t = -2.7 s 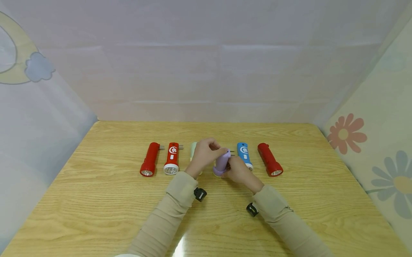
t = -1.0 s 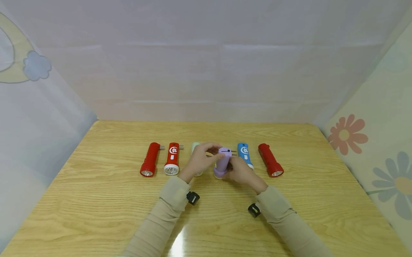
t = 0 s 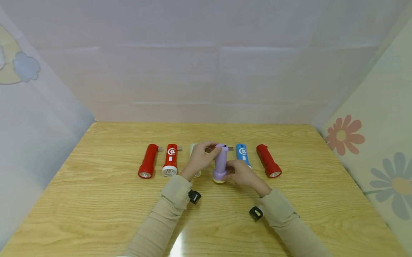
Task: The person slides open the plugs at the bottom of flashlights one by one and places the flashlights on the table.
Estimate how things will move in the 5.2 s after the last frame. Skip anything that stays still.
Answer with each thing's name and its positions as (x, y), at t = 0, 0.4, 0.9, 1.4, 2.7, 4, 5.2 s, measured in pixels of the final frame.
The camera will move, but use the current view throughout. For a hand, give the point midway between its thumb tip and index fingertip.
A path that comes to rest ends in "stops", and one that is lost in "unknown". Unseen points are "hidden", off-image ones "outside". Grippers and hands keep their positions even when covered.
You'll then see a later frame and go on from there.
left hand: (225, 147) (223, 147) (223, 150) (222, 149) (221, 156) (222, 159) (232, 154)
right hand: (226, 176) (226, 175) (226, 174) (225, 168) (227, 162) (226, 161) (246, 167)

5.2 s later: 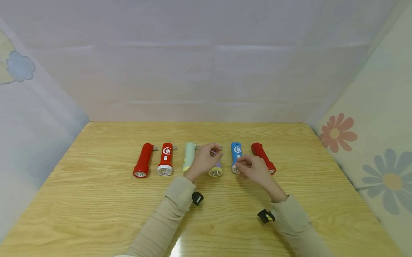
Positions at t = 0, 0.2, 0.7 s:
left hand: (227, 153) (229, 153) (237, 148)
right hand: (240, 165) (245, 167) (254, 165)

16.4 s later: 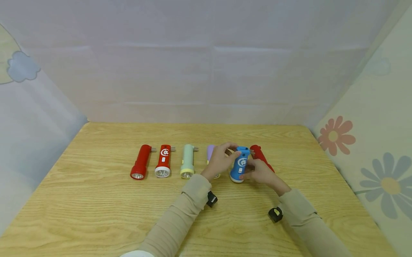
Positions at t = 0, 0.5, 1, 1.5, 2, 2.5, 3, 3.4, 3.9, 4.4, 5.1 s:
left hand: (245, 150) (244, 147) (243, 147) (241, 148) (239, 153) (239, 153) (238, 155) (238, 155) (238, 158) stops
right hand: (243, 172) (244, 172) (243, 169) (243, 166) (245, 163) (245, 161) (244, 161) stops

